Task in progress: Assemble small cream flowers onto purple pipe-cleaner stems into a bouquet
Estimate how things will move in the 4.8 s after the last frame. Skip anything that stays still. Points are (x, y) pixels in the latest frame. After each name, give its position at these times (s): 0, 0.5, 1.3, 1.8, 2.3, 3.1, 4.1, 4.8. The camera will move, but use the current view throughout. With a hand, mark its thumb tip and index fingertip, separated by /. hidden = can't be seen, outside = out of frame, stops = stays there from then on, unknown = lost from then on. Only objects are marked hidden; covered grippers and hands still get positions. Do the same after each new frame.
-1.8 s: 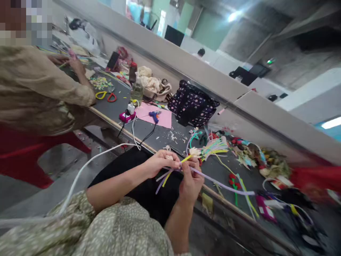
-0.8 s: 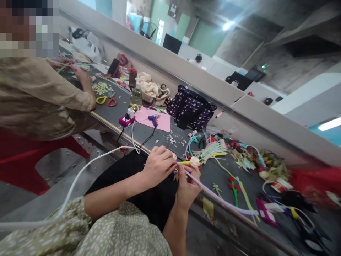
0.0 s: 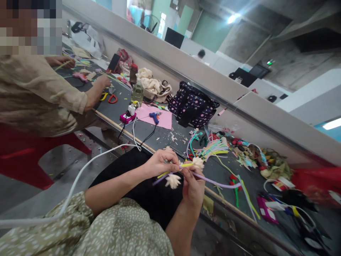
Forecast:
left hand: (200, 169)/(198, 169) (200, 168)/(197, 167) (198, 160)/(198, 161) (198, 164)/(201, 155) (200, 161)/(199, 160) (201, 168)/(200, 165) (199, 161)/(197, 160) (203, 164)/(200, 165)
right hand: (202, 168)/(203, 169) (203, 165)/(203, 167) (204, 163)/(205, 162) (206, 162)/(207, 163) stops

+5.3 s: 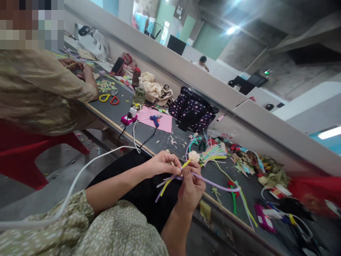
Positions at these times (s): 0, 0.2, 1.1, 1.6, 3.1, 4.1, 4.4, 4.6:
cream flower bunch with purple and yellow pipe-cleaner stems: (181, 171) (181, 168) (183, 167) (182, 171) (172, 166) (176, 145) (176, 149) (177, 151)
left hand: (200, 172)/(199, 171) (201, 174)/(197, 167) (202, 168)/(201, 167) (201, 175)/(201, 172) (198, 169)/(196, 167) (196, 162)/(193, 151) (198, 160)/(194, 156) (198, 161)/(194, 158)
right hand: (204, 169)/(202, 171) (204, 167)/(203, 169) (204, 169)/(205, 169) (203, 170)/(204, 172) (201, 167)/(200, 168) (205, 152)/(203, 152) (203, 158)/(202, 158) (204, 160)/(202, 159)

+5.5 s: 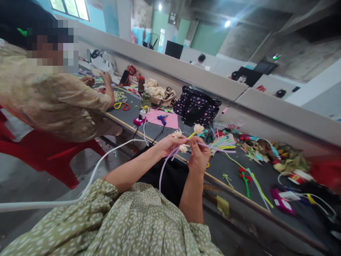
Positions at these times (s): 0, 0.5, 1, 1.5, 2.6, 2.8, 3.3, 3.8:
cream flower bunch with purple and yellow pipe-cleaner stems: (188, 140) (190, 141) (194, 140) (195, 142) (194, 152) (194, 152) (193, 151) (191, 153)
left hand: (206, 141)/(204, 140) (205, 142)/(206, 140) (210, 139)/(211, 140) (207, 151)/(207, 139) (212, 154)/(210, 154) (211, 154)/(209, 153) (210, 154)/(208, 154) (207, 154)/(206, 155)
right hand: (210, 141)/(210, 141) (211, 140)/(210, 140) (213, 137)/(215, 137) (217, 143)/(217, 144) (214, 153)/(215, 153) (214, 152)/(214, 153) (212, 152)/(213, 151) (209, 154)/(210, 153)

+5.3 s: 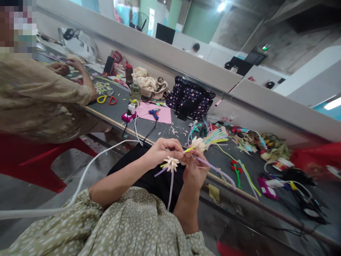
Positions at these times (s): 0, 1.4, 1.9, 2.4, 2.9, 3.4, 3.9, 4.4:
cream flower bunch with purple and yellow pipe-cleaner stems: (184, 154) (183, 148) (184, 149) (184, 149) (183, 143) (187, 161) (209, 179) (192, 163)
left hand: (203, 156)/(201, 157) (203, 152)/(200, 147) (202, 147)/(200, 146) (201, 147)/(200, 146) (202, 147)/(199, 144) (204, 168)/(201, 163) (231, 190)/(225, 187) (209, 171)/(207, 168)
right hand: (205, 153)/(206, 154) (206, 145)/(206, 146) (205, 146)/(206, 146) (204, 146)/(206, 144) (204, 141)/(204, 142) (209, 161)/(208, 160) (233, 184)/(232, 181) (214, 168)/(213, 168)

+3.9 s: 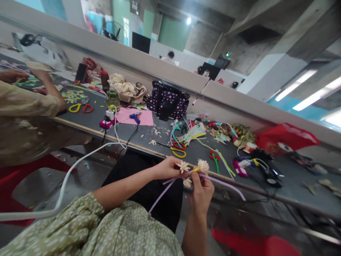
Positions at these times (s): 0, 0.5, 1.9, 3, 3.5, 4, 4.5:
cream flower bunch with purple and yellow pipe-cleaner stems: (190, 173) (173, 161) (178, 138) (166, 141) (167, 141) (167, 140) (170, 141)
left hand: (208, 177)/(204, 176) (188, 165)/(187, 163) (193, 140)/(189, 140) (182, 140)/(180, 140) (183, 139)/(181, 139) (184, 139)/(183, 139) (185, 141)/(185, 140)
right hand: (211, 173)/(211, 170) (193, 162)/(193, 162) (195, 138)/(194, 137) (186, 138)/(186, 140) (187, 138)/(187, 140) (187, 139)/(187, 139) (190, 135)/(190, 136)

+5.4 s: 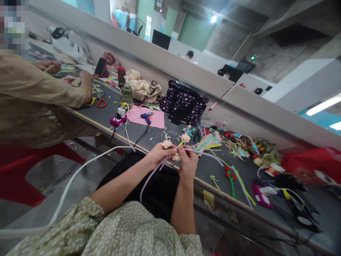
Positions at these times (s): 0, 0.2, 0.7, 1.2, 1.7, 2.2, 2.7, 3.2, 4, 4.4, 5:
left hand: (195, 151)/(195, 150) (196, 150)/(194, 151) (198, 154)/(196, 153) (190, 150)/(190, 152) (193, 153)/(193, 154) (197, 154)/(197, 155) (197, 155)/(195, 156) (198, 151)/(197, 151) (185, 153)/(192, 145) (196, 152)/(194, 154) (196, 155)/(195, 157)
right hand: (199, 147)/(199, 147) (199, 149)/(199, 149) (201, 152)/(201, 153) (202, 151)/(201, 152) (197, 154)/(196, 156) (199, 154)/(199, 153) (200, 152)/(199, 152) (200, 150)/(200, 151) (200, 150)/(200, 152) (199, 154)/(200, 154) (198, 155)/(199, 155)

